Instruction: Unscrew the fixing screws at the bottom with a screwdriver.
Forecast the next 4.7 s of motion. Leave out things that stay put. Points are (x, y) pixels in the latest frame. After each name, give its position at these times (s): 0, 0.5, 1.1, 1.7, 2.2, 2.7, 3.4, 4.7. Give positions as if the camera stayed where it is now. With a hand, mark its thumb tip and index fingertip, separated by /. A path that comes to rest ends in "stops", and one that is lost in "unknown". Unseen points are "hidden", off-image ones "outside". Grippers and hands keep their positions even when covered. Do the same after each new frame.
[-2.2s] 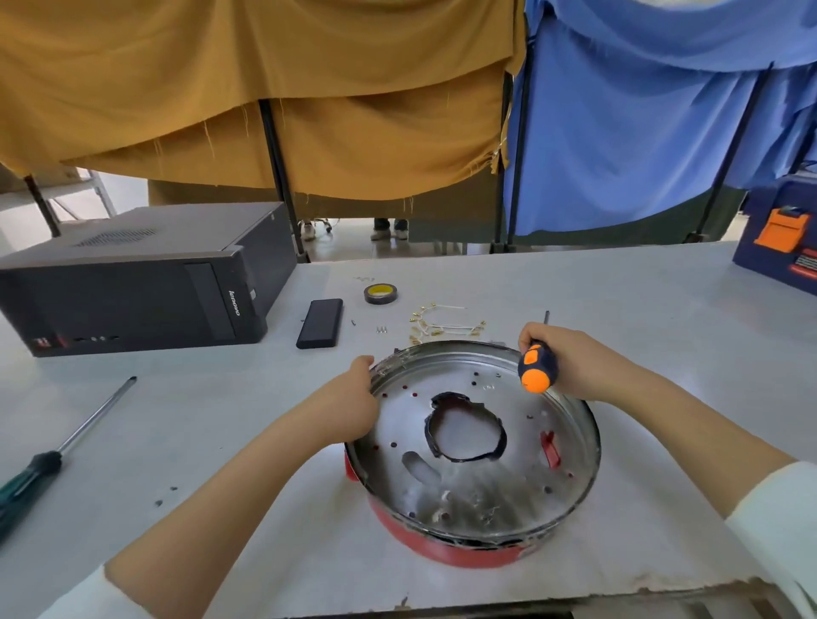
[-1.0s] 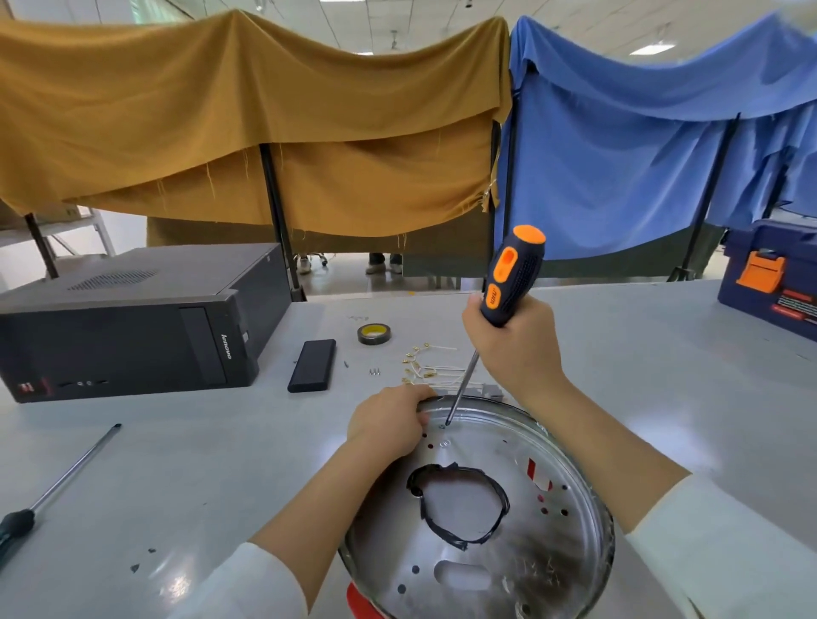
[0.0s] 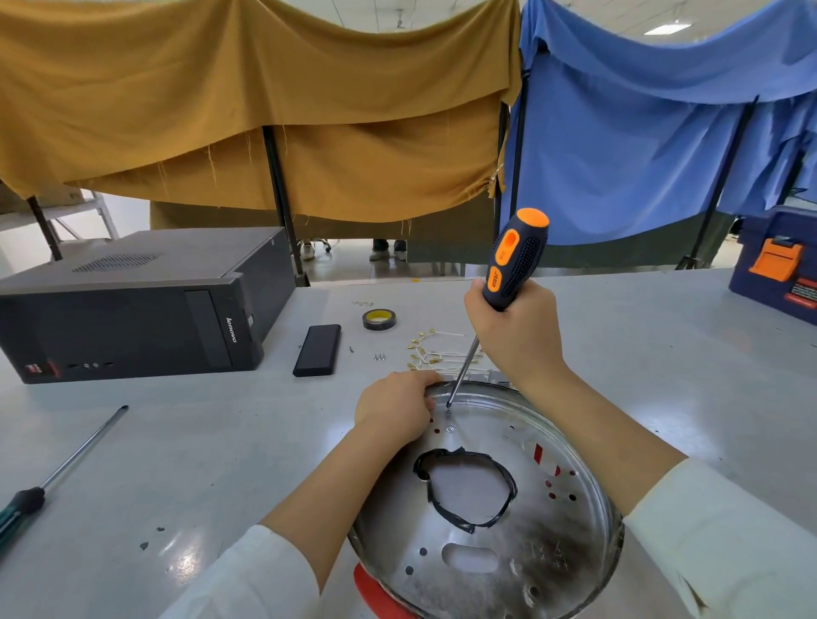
navy and orange screwdriver: (495, 299) (480, 292) (443, 281) (451, 280) (442, 283) (448, 285) (460, 283) (455, 279)
right hand: (472, 287)/(486, 318) (459, 282)/(474, 306) (418, 286)/(439, 293) (411, 270)/(453, 276) (400, 253)/(427, 266) (407, 246)/(434, 259) (424, 239)/(442, 236) (451, 253)/(439, 259)

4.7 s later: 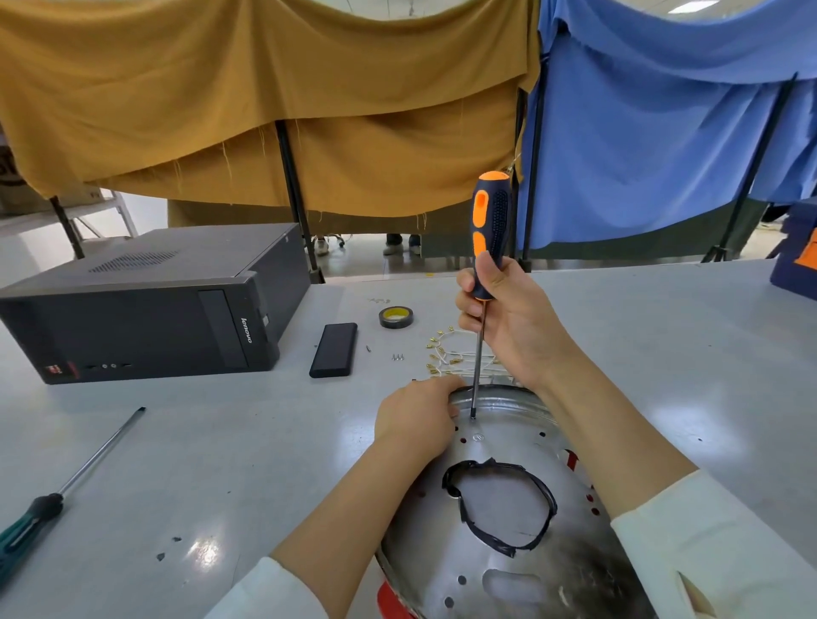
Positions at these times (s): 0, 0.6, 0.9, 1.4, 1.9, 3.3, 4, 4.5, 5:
navy and orange screwdriver: (484, 278) (480, 277) (482, 277) (476, 275) (485, 275) (471, 274) (521, 241) (605, 215) (513, 395)
round perforated metal base: (518, 517) (518, 516) (518, 516) (518, 514) (515, 515) (514, 515) (522, 512) (507, 512) (510, 536)
left hand: (445, 398)/(469, 380) (445, 397)/(470, 376) (445, 397)/(470, 377) (444, 404)/(465, 398) (475, 411)/(474, 402) (478, 405)/(468, 404) (469, 398)/(466, 387) (470, 401)/(465, 388) (426, 355)/(414, 360)
right hand: (480, 251)/(465, 257) (493, 251)/(452, 263) (475, 269)/(467, 273) (465, 274)/(460, 278) (469, 272)/(466, 281) (464, 274)/(448, 285) (478, 234)/(498, 270) (546, 221)/(538, 233) (475, 439)/(489, 384)

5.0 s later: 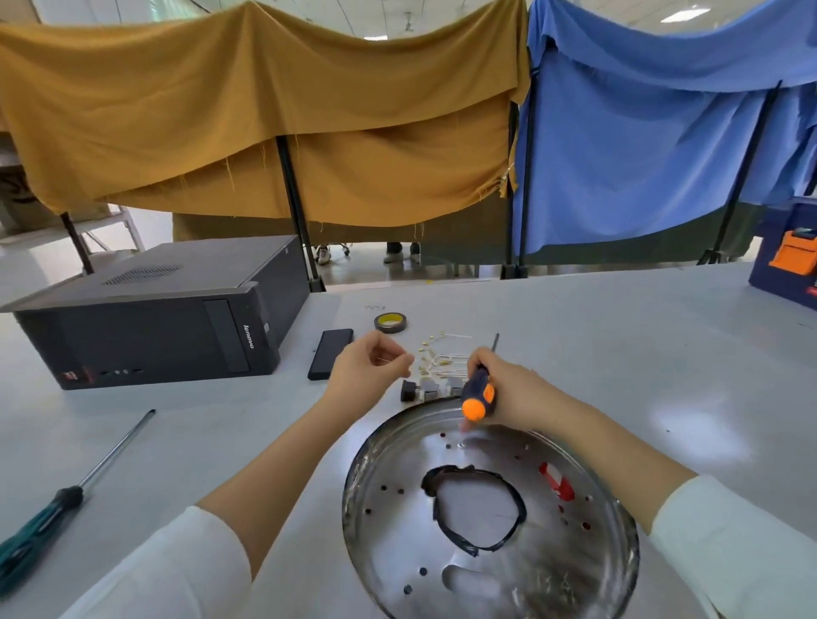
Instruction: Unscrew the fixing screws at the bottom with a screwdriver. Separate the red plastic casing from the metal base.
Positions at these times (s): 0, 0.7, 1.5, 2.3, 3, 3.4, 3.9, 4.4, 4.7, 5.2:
navy and orange screwdriver: (481, 385) (486, 353) (480, 306) (608, 402) (594, 423) stops
round perforated metal base: (489, 518) (500, 504) (496, 499) (493, 503) (510, 461) (539, 399) (516, 447) (544, 487) (554, 505) (555, 508)
red plastic ring casing: hidden hidden hidden (486, 518) (469, 521) (375, 515) (304, 518) (319, 518) stops
left hand: (412, 355)/(401, 359) (372, 356)/(377, 357) (423, 375)/(423, 389) (427, 406)/(427, 390) (391, 438)/(407, 431) (321, 423)/(346, 409) (286, 418)/(318, 404) (378, 407)/(385, 384) (439, 447)/(425, 418) (434, 461)/(435, 422)
right hand: (457, 431)/(471, 380) (466, 406)/(475, 374) (492, 352)/(472, 309) (614, 410)/(610, 400) (576, 397)/(579, 412) (610, 399)/(611, 413) (570, 437)/(576, 449) (614, 448)/(614, 429) (620, 435)/(630, 428) (594, 391)/(625, 414)

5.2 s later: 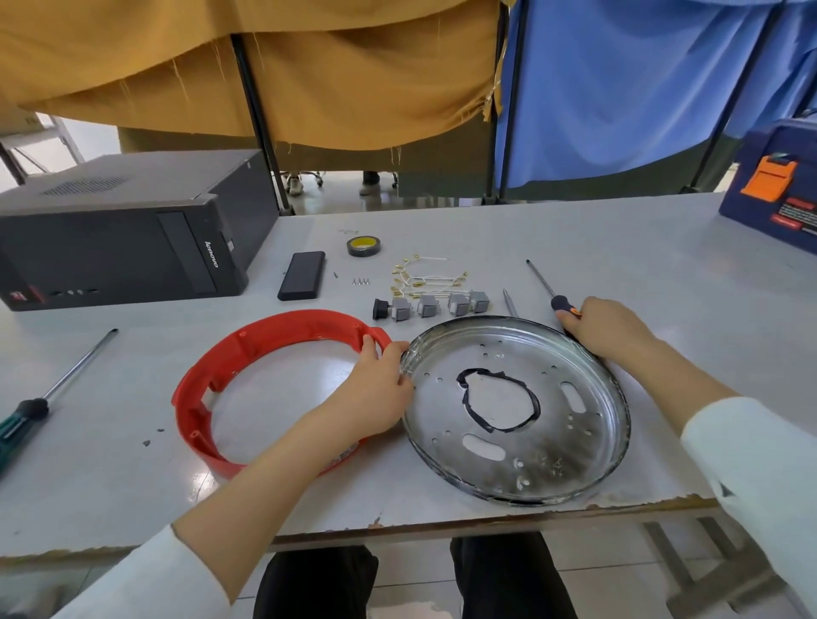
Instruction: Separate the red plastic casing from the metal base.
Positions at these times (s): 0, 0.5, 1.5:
round perforated metal base: (514, 408) (514, 411) (497, 393)
right hand: (560, 309)/(586, 329) (537, 310)/(551, 289) (543, 357)/(542, 350)

